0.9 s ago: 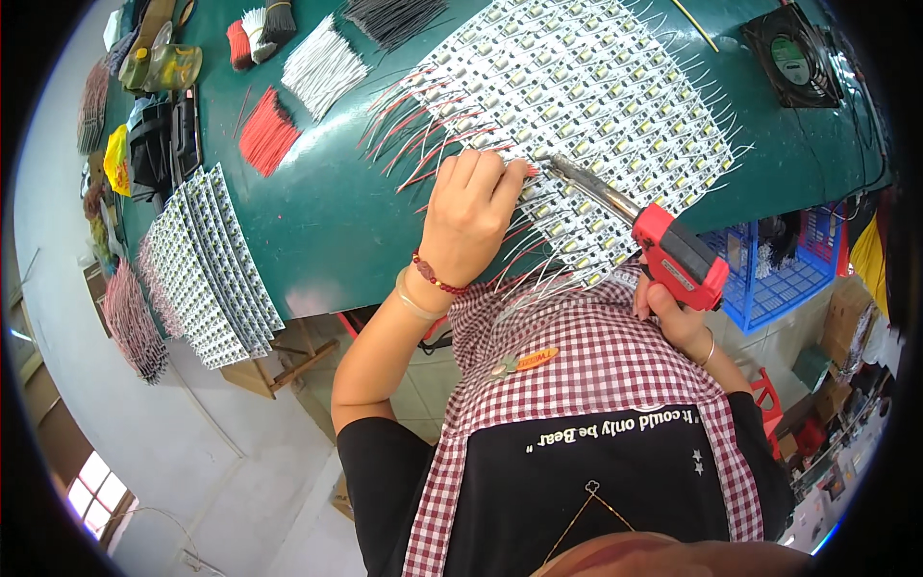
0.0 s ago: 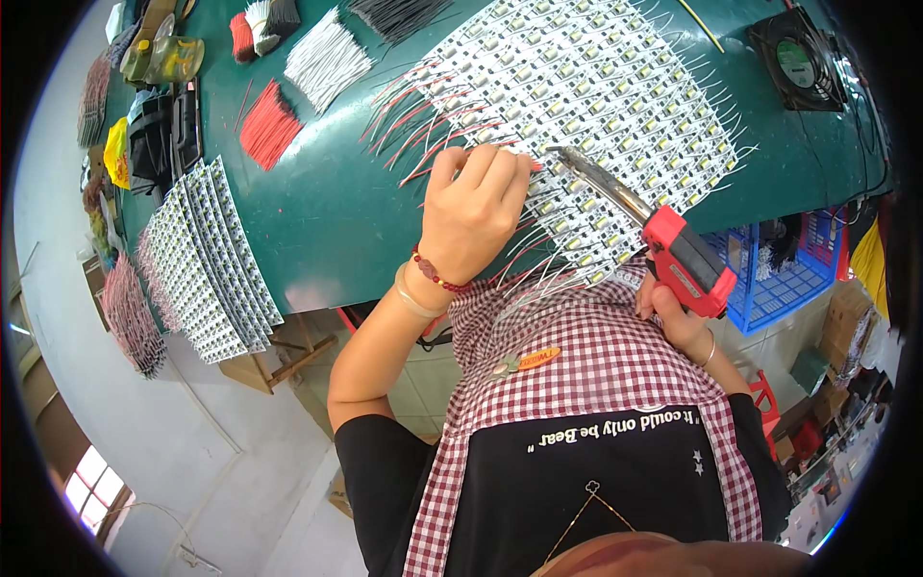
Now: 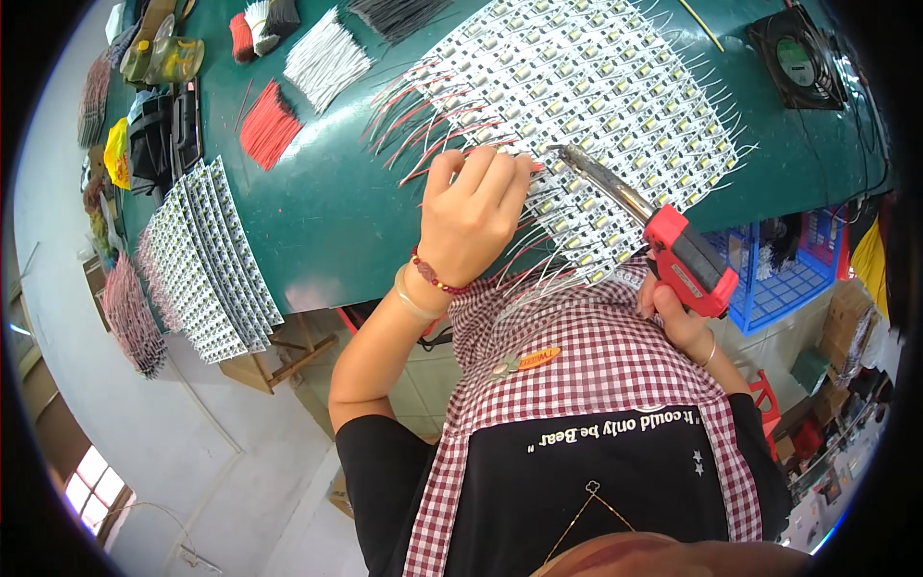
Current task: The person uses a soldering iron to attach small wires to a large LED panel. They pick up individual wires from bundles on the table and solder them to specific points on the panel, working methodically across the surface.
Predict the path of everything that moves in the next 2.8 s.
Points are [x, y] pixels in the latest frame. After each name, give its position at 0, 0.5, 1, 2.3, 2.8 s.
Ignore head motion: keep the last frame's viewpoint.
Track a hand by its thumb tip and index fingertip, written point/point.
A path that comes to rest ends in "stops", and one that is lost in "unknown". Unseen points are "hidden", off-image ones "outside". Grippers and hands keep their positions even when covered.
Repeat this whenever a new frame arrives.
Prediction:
red and black soldering gun: [676, 250] [673, 262] [668, 263] [687, 266] [674, 272]
small bunch of thin red wires: [534, 167] [539, 183] [542, 181] [542, 208] [544, 193]
left hand: [515, 179]/[528, 159] [519, 199]/[537, 176] [524, 198]/[538, 173] [507, 210]/[529, 198] [525, 207]/[543, 189]
right hand: [650, 292]/[643, 294] [650, 305]/[642, 295] [645, 304]/[640, 297] [664, 309]/[655, 266] [648, 314]/[640, 305]

